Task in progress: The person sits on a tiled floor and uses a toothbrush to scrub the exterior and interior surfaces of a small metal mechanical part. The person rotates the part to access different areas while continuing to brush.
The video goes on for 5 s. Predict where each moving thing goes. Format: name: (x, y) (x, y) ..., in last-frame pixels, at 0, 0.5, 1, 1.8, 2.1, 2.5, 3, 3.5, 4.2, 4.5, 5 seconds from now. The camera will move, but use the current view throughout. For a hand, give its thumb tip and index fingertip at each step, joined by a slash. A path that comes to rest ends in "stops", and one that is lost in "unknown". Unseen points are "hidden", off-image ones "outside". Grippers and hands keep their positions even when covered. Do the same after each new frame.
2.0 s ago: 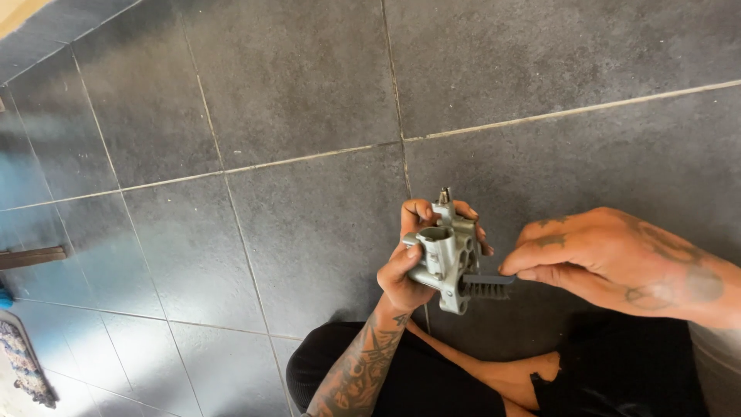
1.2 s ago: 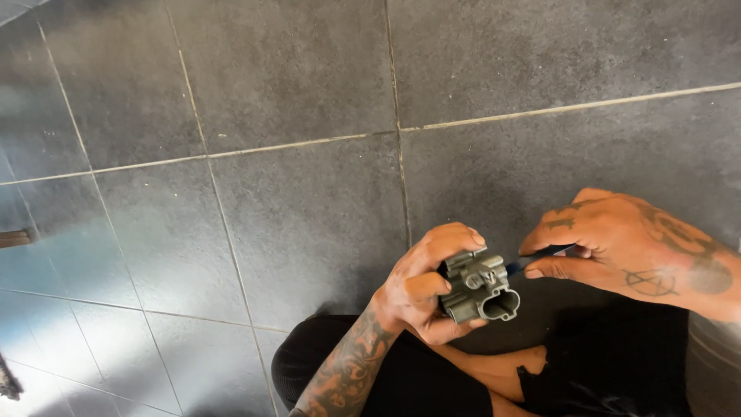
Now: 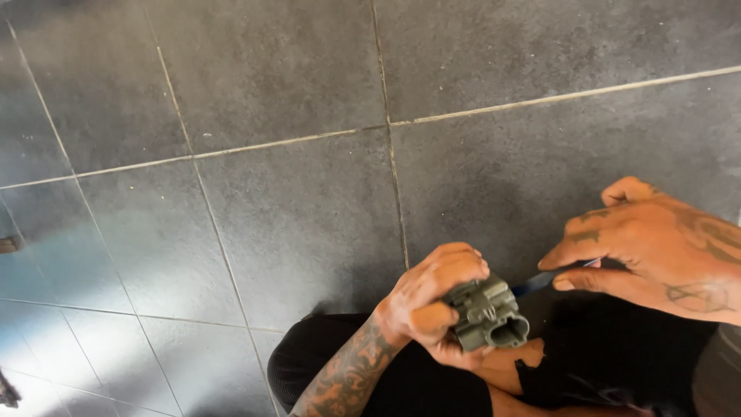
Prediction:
small gray metal carburetor body: (485, 314) (454, 283) (455, 276) (454, 295) (456, 292) (462, 289) (481, 277) (409, 240) (420, 222) (424, 223) (432, 237)
blue toothbrush-style brush: (549, 277) (612, 200) (605, 211) (544, 245) (529, 253) (515, 263) (550, 252) (543, 182) (532, 150) (520, 162) (522, 226)
left hand: (486, 346)/(469, 306) (459, 306)/(422, 285) (465, 297)/(425, 285) (460, 322)/(416, 302) (463, 320)/(419, 300) (469, 312)/(434, 298) (485, 301)/(452, 278) (383, 225)/(386, 189) (398, 198)/(428, 187) (402, 198)/(430, 188) (416, 228)/(410, 185)
right hand: (561, 294)/(541, 270) (628, 208)/(615, 190) (617, 219)/(598, 203) (562, 253)/(546, 246) (544, 258)/(532, 248) (519, 269)/(514, 267) (560, 254)/(556, 250) (568, 166)/(573, 185) (528, 165)/(545, 158) (519, 173)/(534, 165) (534, 211)/(548, 225)

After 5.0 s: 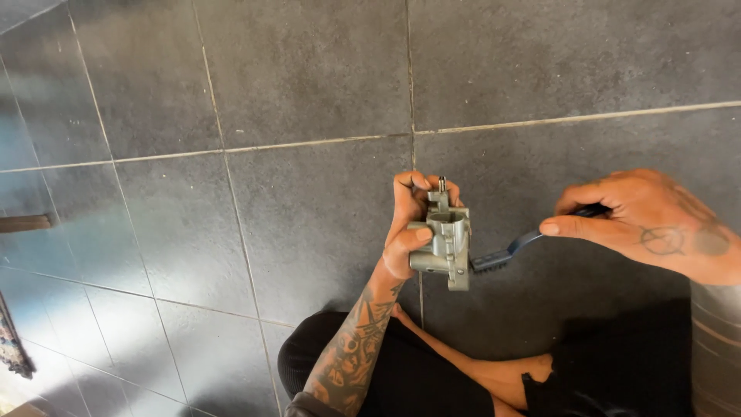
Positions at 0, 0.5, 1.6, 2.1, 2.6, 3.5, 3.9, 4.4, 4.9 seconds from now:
small gray metal carburetor body: (443, 240) (442, 233) (419, 250) (436, 237) (409, 235) (418, 221) (422, 214) (418, 206) (424, 218)
blue toothbrush-style brush: (533, 236) (496, 233) (494, 265) (518, 243) (568, 225) (482, 229) (515, 183) (516, 187) (537, 175)
left hand: (429, 230)/(426, 189) (436, 230)/(416, 187) (401, 220)/(445, 188) (428, 214)/(441, 173) (390, 212)/(410, 164) (394, 198)/(426, 168) (395, 197)/(433, 172) (387, 191)/(444, 157) (391, 195)/(459, 165)
right hand: (545, 223)/(558, 237) (509, 228)/(545, 256) (513, 265)/(520, 241) (528, 241)/(555, 242) (580, 224)/(593, 228) (508, 222)/(519, 220) (529, 186)/(537, 183) (537, 181)/(545, 185) (550, 176)/(556, 178)

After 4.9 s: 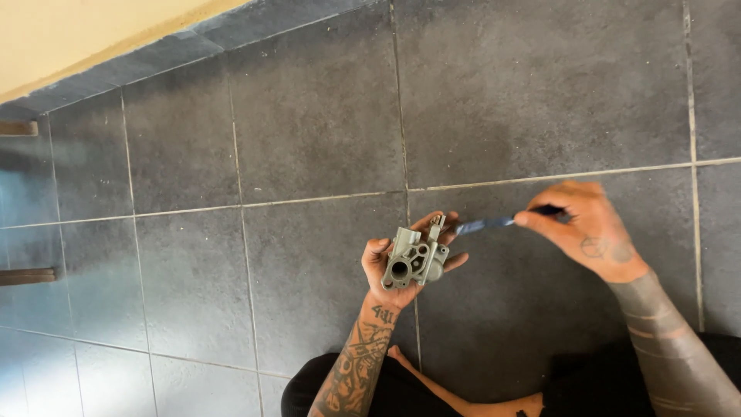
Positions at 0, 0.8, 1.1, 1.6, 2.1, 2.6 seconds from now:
small gray metal carburetor body: (416, 256) (431, 262) (429, 264) (430, 268) (426, 266) (422, 266)
blue toothbrush-style brush: (505, 221) (502, 217) (509, 209) (505, 219) (501, 227) (497, 234)
left hand: (388, 237)/(442, 214) (411, 243)/(454, 219) stops
right hand: (514, 222)/(520, 223) (515, 218)/(530, 224) (522, 215)/(534, 219) (521, 221)/(532, 223) (517, 226)/(529, 229) (514, 231)/(529, 229)

